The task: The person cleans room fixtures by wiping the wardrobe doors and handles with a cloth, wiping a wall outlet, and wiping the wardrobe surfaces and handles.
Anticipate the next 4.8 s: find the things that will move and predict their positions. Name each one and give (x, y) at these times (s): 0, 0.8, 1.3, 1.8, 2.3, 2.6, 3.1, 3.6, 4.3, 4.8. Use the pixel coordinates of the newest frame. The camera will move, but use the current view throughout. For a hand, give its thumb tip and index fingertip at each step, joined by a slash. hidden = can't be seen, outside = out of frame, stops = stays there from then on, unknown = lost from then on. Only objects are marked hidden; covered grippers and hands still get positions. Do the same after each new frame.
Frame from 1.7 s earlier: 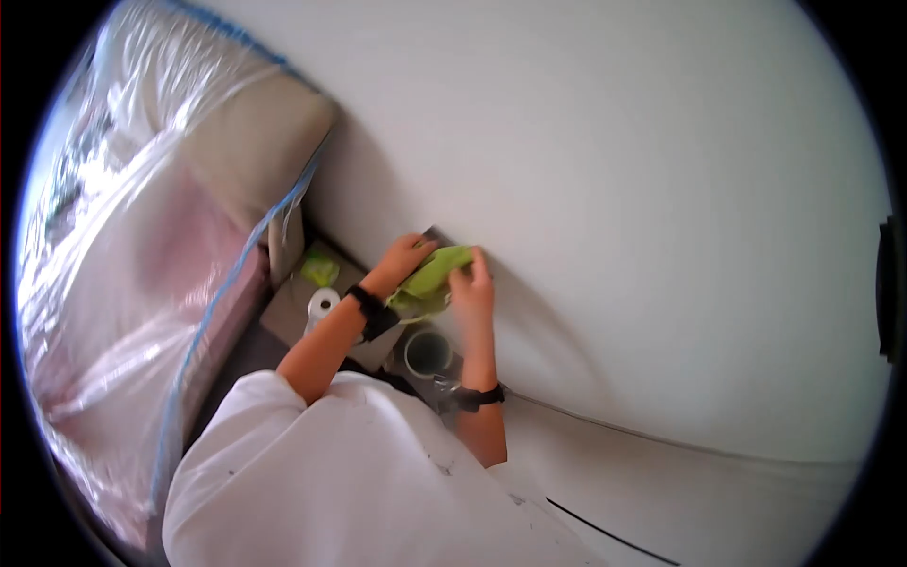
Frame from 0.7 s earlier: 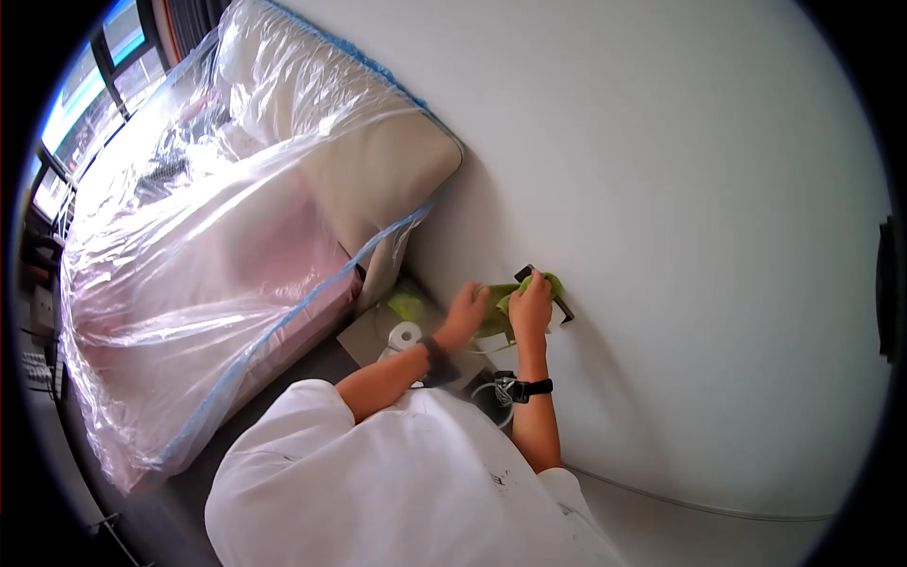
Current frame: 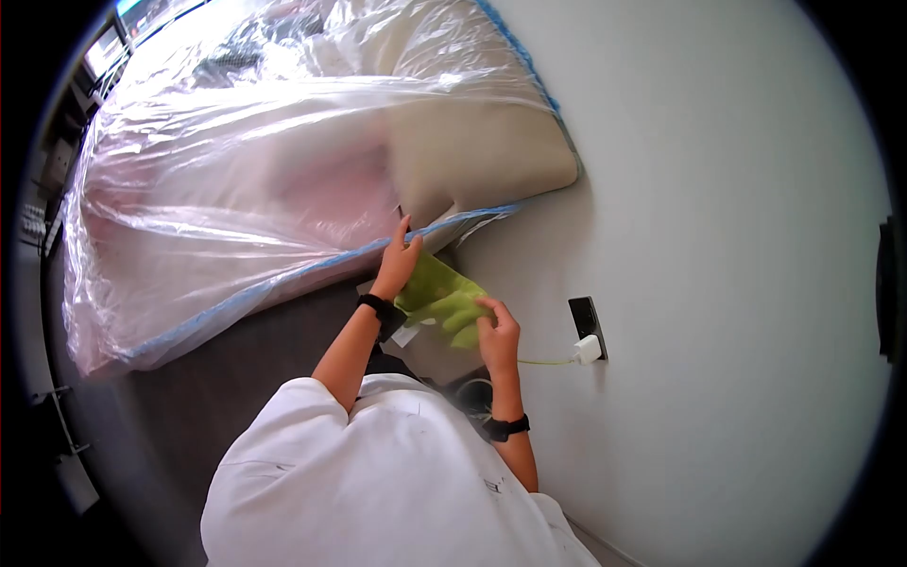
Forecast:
green cleaning cloth: (442, 298) (385, 339) (400, 346) (393, 372) (339, 396) (285, 393) (234, 405) (212, 390) (274, 338) (260, 318)
clear plastic sheet with blue edge: (276, 163) (278, 210) (264, 219) (245, 237) (209, 209) (186, 220) (159, 250) (159, 250) (159, 250) (204, 206)
left hand: (414, 236)/(405, 216) (374, 306)/(367, 288) (388, 335)/(389, 307) (355, 339)/(371, 342) (275, 377)/(284, 377) (227, 379)/(234, 376) (191, 400)/(199, 401) (182, 404)/(190, 404) (247, 358)/(254, 354) (213, 309)/(227, 309)
right hand: (486, 319)/(481, 300) (400, 333)/(403, 315) (407, 335)/(404, 308) (417, 365)/(423, 344) (393, 384)/(402, 356) (328, 376)/(330, 343) (258, 381)/(254, 367) (222, 349)/(213, 330) (288, 302)/(296, 285) (280, 291)/(276, 293)

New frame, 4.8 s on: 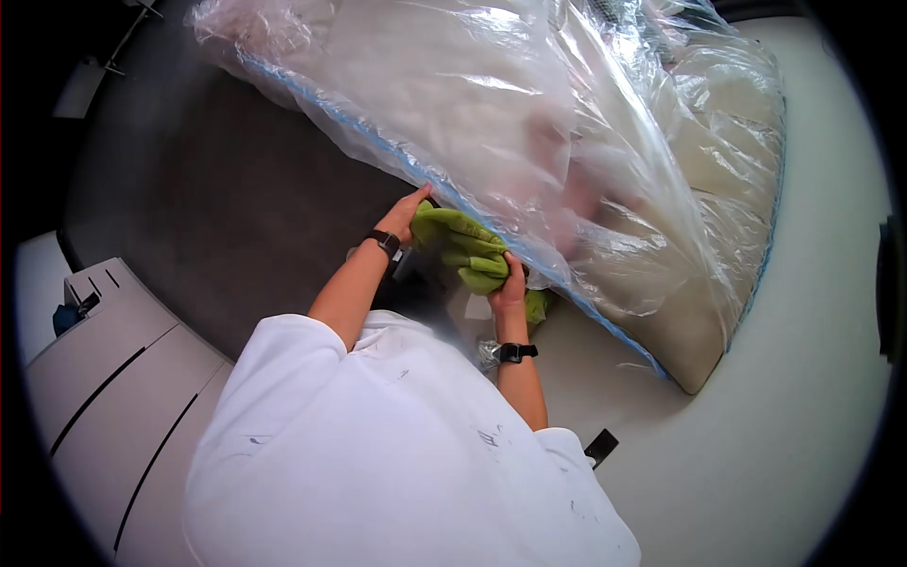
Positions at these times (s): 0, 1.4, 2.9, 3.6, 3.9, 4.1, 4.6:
green cleaning cloth: (466, 245) (464, 261) (229, 389) (127, 332) (101, 287) (84, 262) (74, 199)
clear plastic sheet with blue edge: (531, 128) (547, 127) (182, 331) (87, 265) (61, 224) (52, 210) hidden
left hand: (430, 186)/(441, 201) (427, 172)/(429, 186) (177, 365)/(187, 361) (102, 296)/(107, 297) (84, 254)/(88, 253) (72, 224)/(77, 224) (75, 162)/(81, 160)
right hand: (507, 254)/(497, 246) (520, 273)/(508, 259) (234, 376)/(228, 354) (119, 328)/(117, 307) (94, 279)/(96, 257) (78, 252)/(83, 234) (73, 176)/(76, 169)

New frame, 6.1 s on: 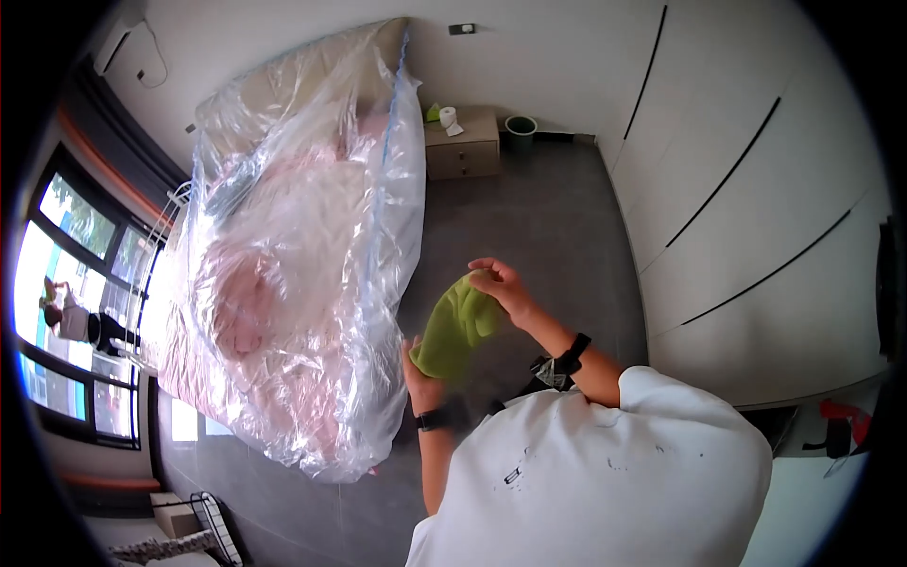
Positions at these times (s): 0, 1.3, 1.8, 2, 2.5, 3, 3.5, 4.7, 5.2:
green cleaning cloth: (455, 326) (827, 249) (818, 212) (821, 203) (806, 198) (805, 177) (800, 170) (798, 149) (786, 173)
left hand: (433, 350)/(414, 340) (794, 257)/(795, 253) (793, 182)/(795, 177) (797, 174)/(799, 171) (783, 169)/(786, 172) (778, 141)/(781, 141) (773, 134)/(775, 134) (774, 108)/(774, 104) (767, 122)/(769, 119)
right hand: (473, 280)/(471, 267) (852, 249)/(858, 250) (855, 243)/(859, 243) (853, 225)/(858, 229) (845, 230)/(850, 223) (841, 227)/(849, 226) (842, 231)/(847, 226) (850, 216)/(854, 226) (821, 252)/(822, 260)

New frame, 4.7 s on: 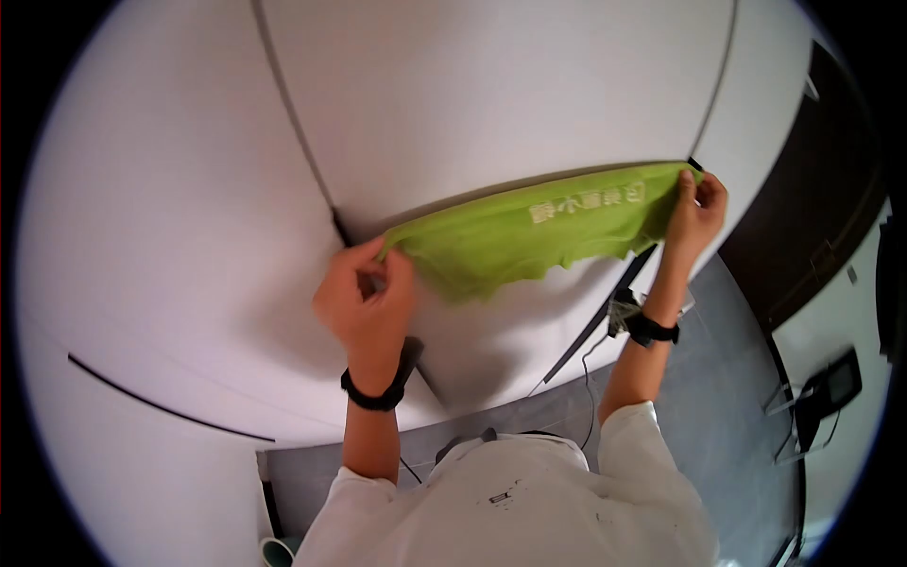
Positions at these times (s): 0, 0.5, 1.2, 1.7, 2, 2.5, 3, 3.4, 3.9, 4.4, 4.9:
green cleaning cloth: (536, 230) (535, 277) (310, 328) (271, 313) (278, 309) (404, 283) (430, 314) (442, 363) (459, 406) (455, 379) (499, 358)
left hand: (388, 249)/(378, 244) (407, 290)/(417, 288) (182, 377)/(172, 375) (152, 404)/(145, 406) (147, 389)/(138, 389) (286, 381)/(280, 345) (434, 350)/(425, 313) (453, 369)/(452, 345) (459, 403)/(456, 398) (458, 400)/(449, 383) (487, 387)/(484, 380)
right hand: (686, 171)/(699, 174) (654, 241)/(664, 244) (373, 230)/(378, 213) (378, 214)/(389, 200) (399, 212)/(427, 187) (436, 221)/(456, 217) (437, 289)/(454, 289) (440, 327)/(456, 321) (443, 352)/(450, 344) (456, 335)/(459, 327) (531, 317)/(529, 312)

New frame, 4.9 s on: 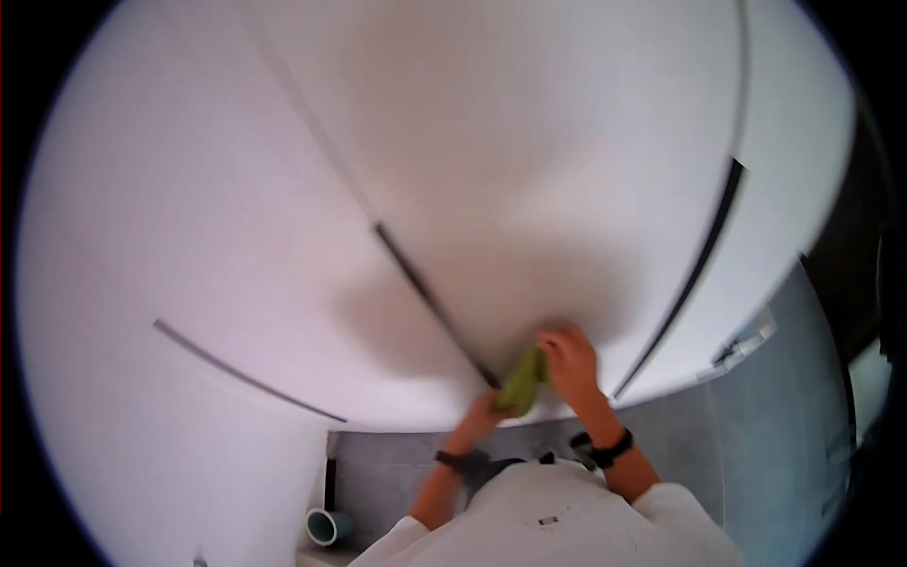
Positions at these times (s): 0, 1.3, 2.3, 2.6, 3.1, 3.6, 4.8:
green cleaning cloth: (522, 383) (501, 303) (576, 357) (658, 326) (648, 294) (642, 335) (597, 312)
left hand: (514, 409)/(515, 401) (372, 244)/(366, 256) (483, 383)/(470, 388) (533, 370)/(531, 388) (533, 357)/(538, 361) (549, 371)/(545, 374) (522, 359)/(523, 357)
right hand: (548, 345)/(547, 339) (668, 317)/(672, 308) (657, 308)/(661, 304) (755, 240)/(763, 236) (722, 193)/(736, 191) (650, 288)/(658, 290) (635, 275)/(648, 269)

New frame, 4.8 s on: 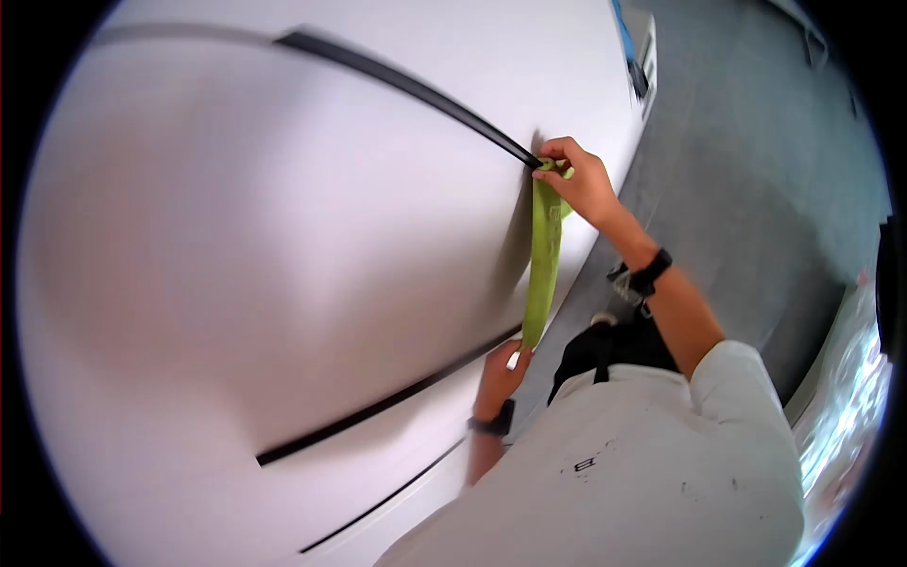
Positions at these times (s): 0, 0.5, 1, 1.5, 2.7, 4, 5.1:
green cleaning cloth: (544, 248) (435, 361) (495, 357) (361, 345) (530, 241) (376, 440) (367, 484)
left hand: (529, 351)/(528, 347) (422, 452)/(422, 448) (482, 443)/(480, 435) (308, 466)/(314, 469) (559, 242)/(503, 214) (441, 440)/(436, 433) (377, 521)/(376, 518)
right hand: (539, 174)/(545, 151) (382, 100)/(407, 54) (459, 118)/(486, 103) (447, 104)/(467, 72) (506, 198)/(500, 164) (303, 468)/(299, 469) (335, 464)/(322, 463)

